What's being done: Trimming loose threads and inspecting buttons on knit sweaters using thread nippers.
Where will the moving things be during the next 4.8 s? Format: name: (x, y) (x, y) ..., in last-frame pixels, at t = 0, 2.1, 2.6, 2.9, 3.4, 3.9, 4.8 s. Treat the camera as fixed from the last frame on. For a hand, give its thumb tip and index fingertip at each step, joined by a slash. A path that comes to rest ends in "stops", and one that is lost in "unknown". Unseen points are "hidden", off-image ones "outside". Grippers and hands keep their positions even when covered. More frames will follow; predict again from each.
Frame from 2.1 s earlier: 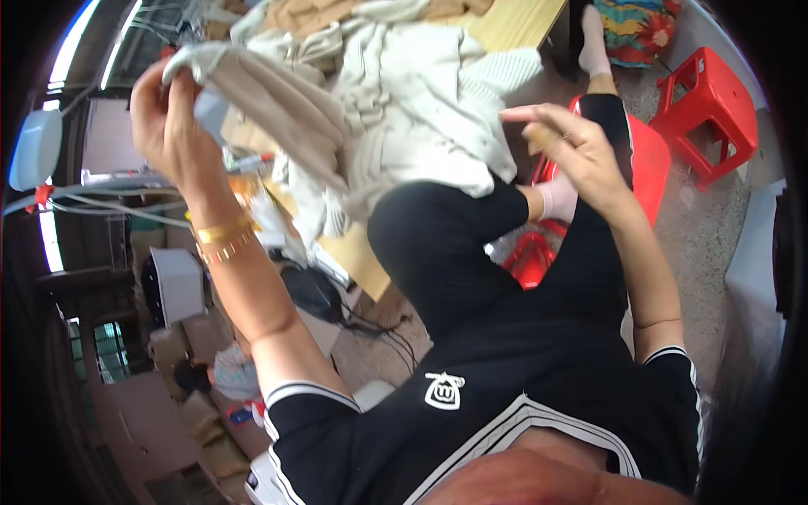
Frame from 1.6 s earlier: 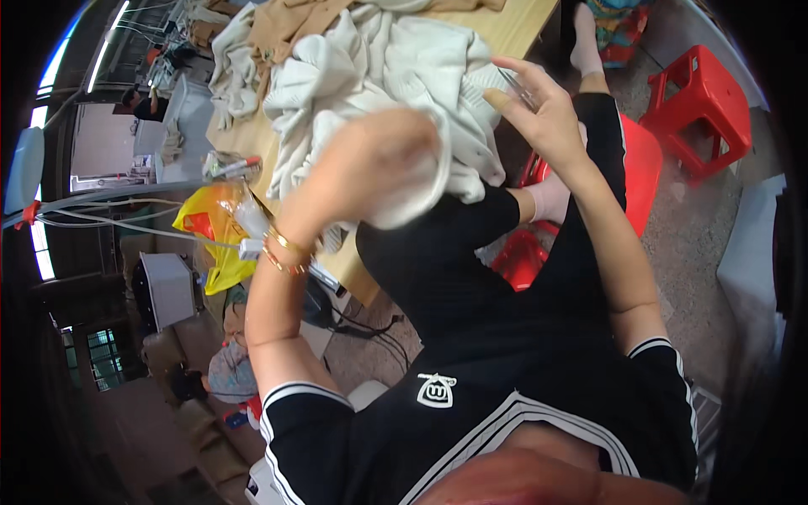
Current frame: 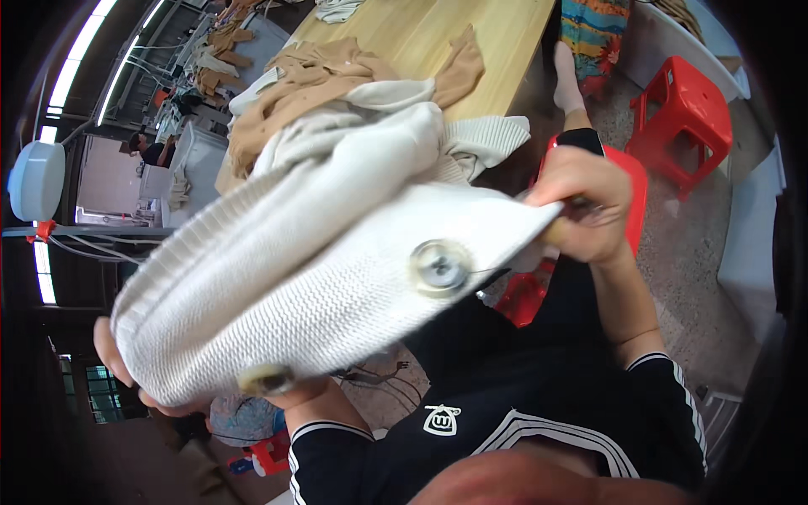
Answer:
white knit buttoned cardigan: (335, 240) (406, 264) (409, 270) (409, 273) stops
black metal thread nippers: (571, 205) (463, 232) (416, 251) (411, 256) stops
left hand: (127, 321)/(119, 277) (376, 269)/(382, 254) (375, 269)/(378, 256) (381, 268)/(381, 255) stops
right hand: (532, 228)/(530, 203) (463, 251)/(438, 229) (428, 269)/(399, 233) (428, 269)/(398, 236) (427, 271)/(397, 240) stops

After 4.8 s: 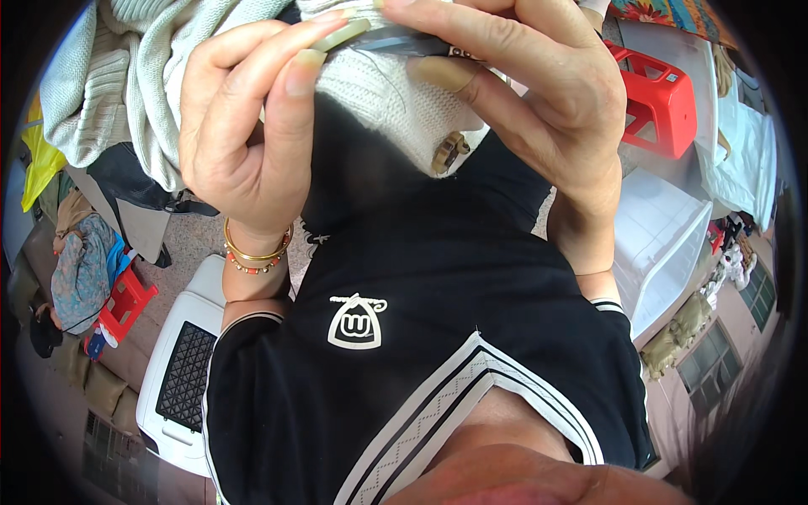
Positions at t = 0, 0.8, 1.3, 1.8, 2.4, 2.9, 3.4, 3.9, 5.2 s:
white knit buttoned cardigan: (379, 78) (372, 72) (337, 42) (334, 46) (358, 59) (354, 67) (380, 70) (354, 79) outside
black metal thread nippers: (414, 44) (406, 34) (457, 30) (453, 21) (505, 45) (452, 130) (469, 126) (410, 124) (448, 129)
left hand: (312, 50)/(320, 16) (287, 51)/(298, 18) (259, 23)/outside (249, 36)/(266, 19) (279, 27)/outside (241, 17)/outside (336, 128)/(343, 83) (333, 125)/(342, 82) (323, 96)/(333, 56)
right hand: (437, 84)/outside (428, 68)/outside (446, 77)/outside (425, 61)/outside (457, 72)/outside (437, 130)/(447, 100) (450, 156)/(454, 73) (431, 146)/(428, 87) (437, 143)/(461, 124)

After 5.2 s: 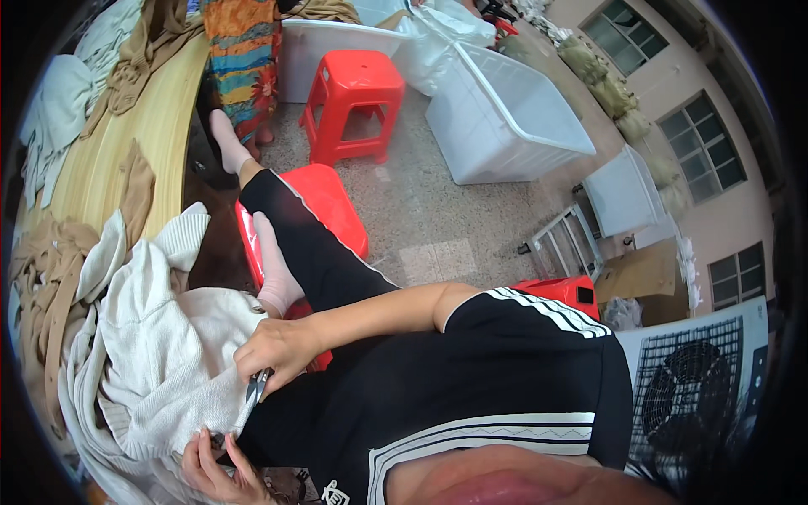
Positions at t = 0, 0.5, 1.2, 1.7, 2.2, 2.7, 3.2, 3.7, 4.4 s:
white knit buttoned cardigan: (170, 360) (178, 416) (188, 426) (200, 448) (202, 449) (203, 450) (201, 445) (179, 432) (185, 435)
black metal thread nippers: (256, 389) (249, 440) (195, 417) (186, 442) hidden hidden hidden (216, 421) (256, 440)
left hand: (217, 441)/(196, 433) (161, 441)/(152, 426) (176, 458)/(170, 441) (183, 461)/(180, 445) (182, 457)/(179, 444) (182, 454)/(179, 443) (181, 453)/(178, 441) (140, 461)/(141, 453) (170, 470)/(162, 471)
right hand: (265, 397)/(253, 382) (248, 437)/(216, 443) (222, 438)/(179, 423) (208, 444)/(174, 442) unknown

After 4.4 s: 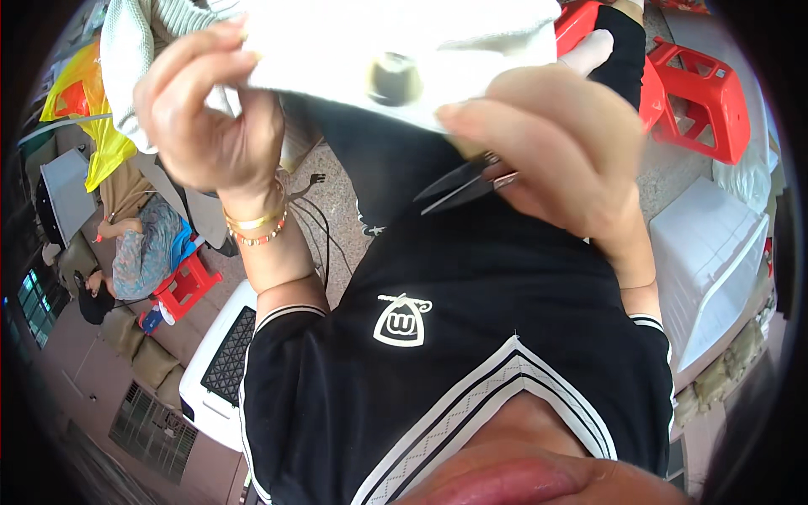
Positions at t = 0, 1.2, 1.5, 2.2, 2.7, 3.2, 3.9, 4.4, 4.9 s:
white knit buttoned cardigan: (379, 44) (380, 78) (382, 79) (382, 82) (380, 82) (378, 85) (378, 84) (377, 83) (391, 48)
black metal thread nippers: (470, 183) (444, 58) (420, 48) (406, 57) (399, 59) (401, 60) (396, 59) (392, 60) (586, 22)
left hand: (258, 51)/(252, 41) (343, 82)/(328, 59) (344, 82)/(332, 65) (341, 78)/(329, 64) (338, 81)/(326, 67) (339, 79)/(327, 64) (340, 77)/(331, 64) (340, 79)/(331, 66) (312, 53)/(303, 44)
right hand: (481, 127)/(458, 99) (453, 103)/(422, 19) (442, 89)/(408, 15) (428, 90)/(393, 23) (427, 90)/(392, 23) (433, 90)/(395, 24) (436, 89)/(388, 23) (428, 84)/(387, 26) (495, 24)/outside

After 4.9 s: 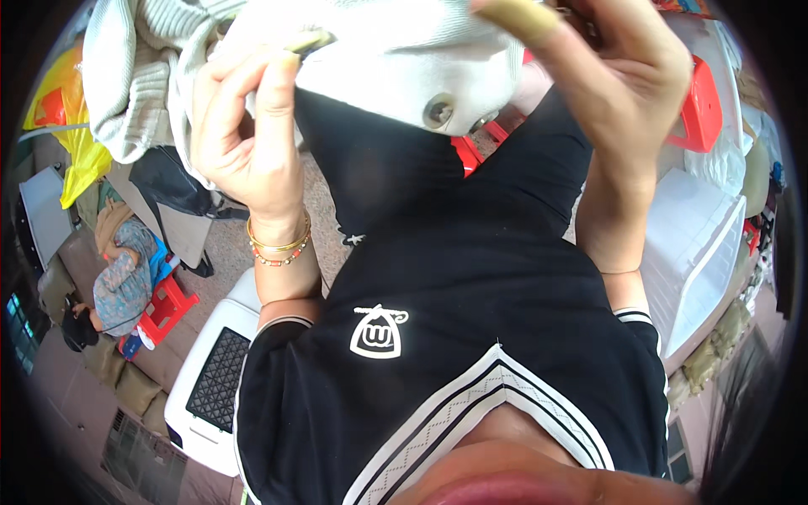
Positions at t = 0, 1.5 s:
white knit buttoned cardigan: (372, 50) (425, 73)
left hand: (292, 56)/(284, 46) (407, 120)/(416, 91)
right hand: (482, 22)/outside (485, 54)/outside

